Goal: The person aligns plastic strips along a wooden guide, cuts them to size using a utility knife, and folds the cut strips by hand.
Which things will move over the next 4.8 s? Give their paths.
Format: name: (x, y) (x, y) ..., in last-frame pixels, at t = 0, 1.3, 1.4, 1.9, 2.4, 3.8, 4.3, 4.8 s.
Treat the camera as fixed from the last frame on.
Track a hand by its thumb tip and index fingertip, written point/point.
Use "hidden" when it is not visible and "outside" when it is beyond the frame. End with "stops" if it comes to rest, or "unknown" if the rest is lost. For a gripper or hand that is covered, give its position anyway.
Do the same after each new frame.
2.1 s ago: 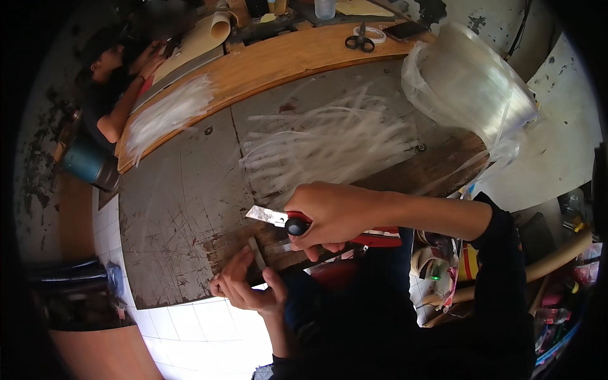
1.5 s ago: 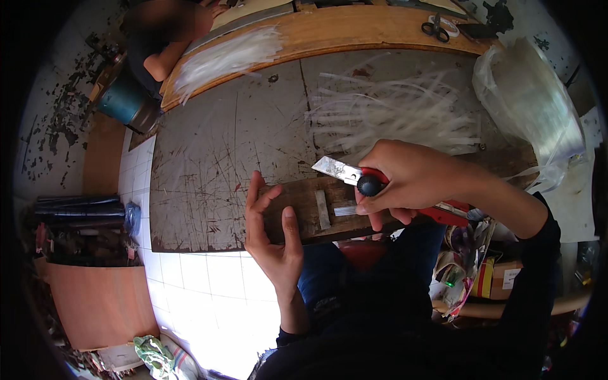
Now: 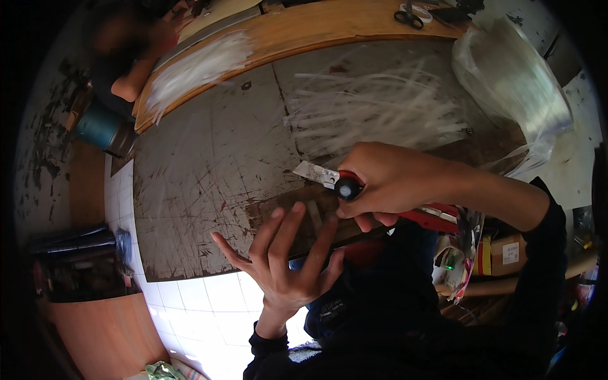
red utility knife: (366, 190) (509, 151) (506, 150) (497, 151) (492, 152) (489, 149) (484, 148) (507, 129)
clear plastic strip bundle: (338, 215) (424, 191) (424, 190) (420, 191) (412, 196) (407, 199) (411, 193) (405, 195)
left hand: (331, 244)/(323, 229) (340, 243)/(308, 237) (340, 244)/(308, 238) (331, 250)/(305, 244) (322, 251)/(294, 245) (345, 239)/(305, 234) (469, 198)/(471, 171) (464, 184)/(467, 172)
right hand: (345, 214)/(360, 214) (497, 161)/(501, 150) (492, 164)/(494, 152) (485, 160)/(481, 140) (482, 161)/(476, 137) (480, 162)/(481, 151) (479, 162)/(485, 159) (494, 150)/(498, 139)

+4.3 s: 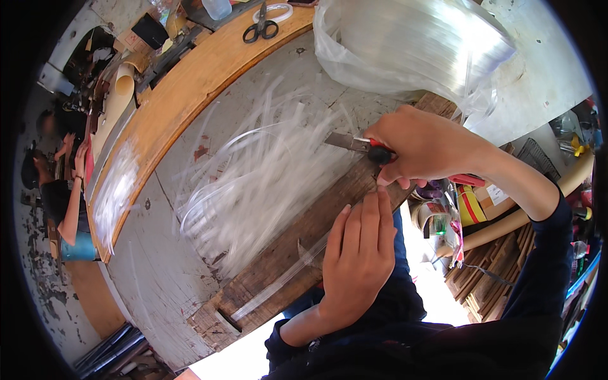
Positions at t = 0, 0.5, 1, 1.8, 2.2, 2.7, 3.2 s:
red utility knife: (389, 155) (412, 120) (407, 226) (402, 225) (398, 223) (427, 204) (418, 184)
clear plastic strip bundle: (309, 256) (303, 263) (303, 265) (302, 269) (296, 271) (297, 269) (300, 255)
left hand: (389, 224)/(379, 195) (376, 213)/(374, 201) (380, 213)/(374, 206) (374, 217)/(374, 207) (380, 217)/(373, 206) (378, 219)/(371, 202) (330, 302)/(326, 300)
right hand: (388, 177)/(397, 167) (395, 166)/(402, 140) (397, 242)/(415, 226) (401, 238)/(416, 228) (396, 234)/(410, 223) (405, 215)/(422, 195) (391, 192)/(385, 161)

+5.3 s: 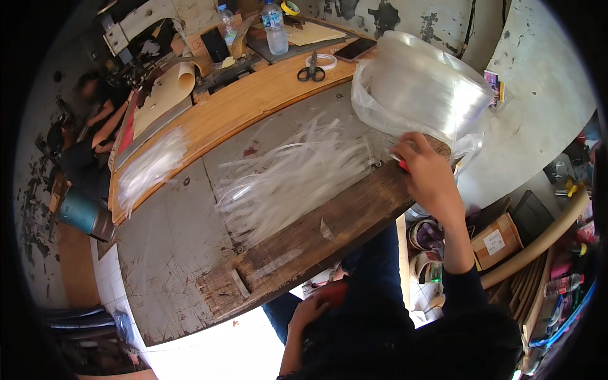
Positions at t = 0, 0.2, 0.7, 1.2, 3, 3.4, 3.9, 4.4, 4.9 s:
red utility knife: (405, 165) (446, 175) (483, 189) (507, 173) (409, 220) (366, 210) (331, 212) (314, 214) (327, 238)
long clear plastic strip bundle: (396, 157) (426, 166) (471, 169) (497, 149) (342, 257) (310, 246) (283, 253) (273, 249) (394, 193)
left hand: (328, 305)/(322, 295) (330, 304)/(324, 296) (328, 305)/(321, 297) (327, 304)/(321, 297) (270, 297)/(265, 295) (215, 280)/(210, 256) (220, 281)/(220, 262) (218, 282)/(222, 266) (212, 286)/(215, 266)
right hand: (411, 170)/(397, 149) (448, 181)/(445, 165) (466, 184)/(468, 174) (539, 140)/(532, 137) (389, 233)/(387, 223) (352, 227)/(351, 225) (319, 234)/(321, 236) (300, 231)/(310, 226) (318, 251)/(324, 237)

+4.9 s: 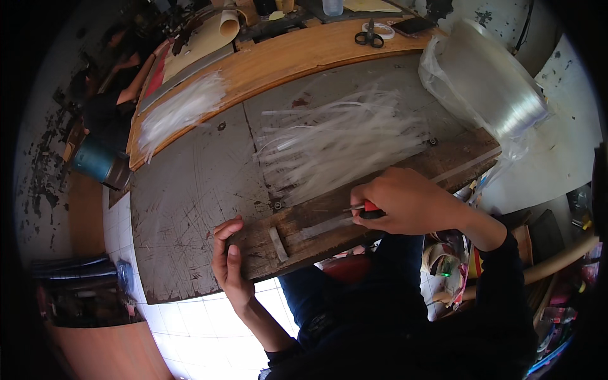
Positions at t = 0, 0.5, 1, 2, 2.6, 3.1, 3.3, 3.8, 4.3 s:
red utility knife: (371, 209) (491, 268) (506, 184) (528, 211) (515, 173) (513, 173) (512, 172) (517, 193) (514, 199)
long clear plastic strip bundle: (451, 172) (507, 222) (500, 167) (492, 177) (498, 162) (491, 167) (487, 171) (499, 188) (497, 189)
left hand: (236, 248)/(242, 226) (227, 249)/(237, 231) (224, 248)/(235, 233) (223, 252)/(234, 234) (221, 251)/(233, 232) stops
right hand: (361, 221)/(368, 207) (480, 263)/(481, 266) (512, 153)/(506, 161) (530, 184)/(528, 184) (510, 149)/(514, 149) (507, 150)/(510, 151) (507, 149)/(510, 149) (519, 168)/(516, 168) (511, 178)/(510, 174)

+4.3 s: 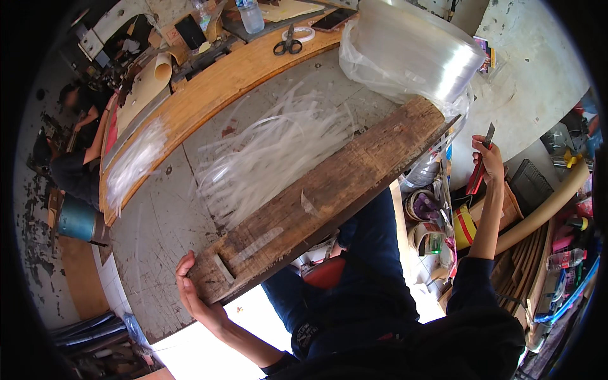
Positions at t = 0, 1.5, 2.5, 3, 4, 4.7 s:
red utility knife: (481, 161) (512, 65) (510, 0) (487, 226) (435, 210) (457, 192)
long clear plastic strip bundle: (460, 157) (482, 53) outside (388, 206) (383, 263) (365, 243)
right hand: (472, 141)/(471, 137) (488, 43)/(494, 50) unknown

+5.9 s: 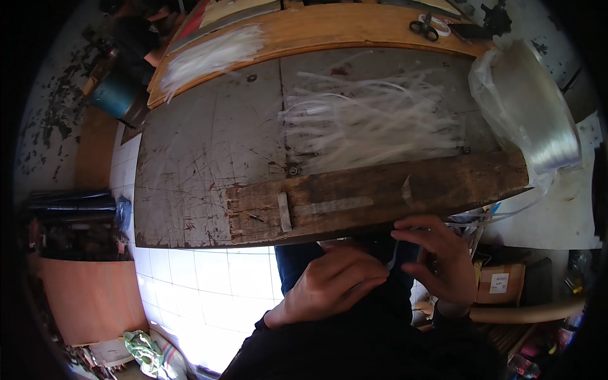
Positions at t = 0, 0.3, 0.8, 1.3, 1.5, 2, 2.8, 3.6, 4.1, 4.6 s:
red utility knife: hidden hidden (393, 178) (368, 182) (356, 194) (360, 194) (353, 190) (509, 179) (513, 173) (513, 175)
long clear plastic strip bundle: (393, 256) (369, 257) (321, 205) (312, 218) (312, 209) (314, 214) (312, 212) (395, 199) (403, 198) (412, 193)
left hand: (379, 282)/(378, 273) (359, 276)/(358, 264) (257, 226)/(256, 223) (287, 231)/(281, 223) (288, 230)/(281, 220) unknown
right hand: (401, 269)/(400, 234) (374, 269)/(371, 252) (341, 197)/(357, 199) (320, 212)/(343, 211) (326, 207)/(338, 204) (332, 208)/(341, 205) (330, 207)/(339, 204) (480, 187)/(486, 184) (489, 180)/(499, 182) (487, 179)/(500, 180)

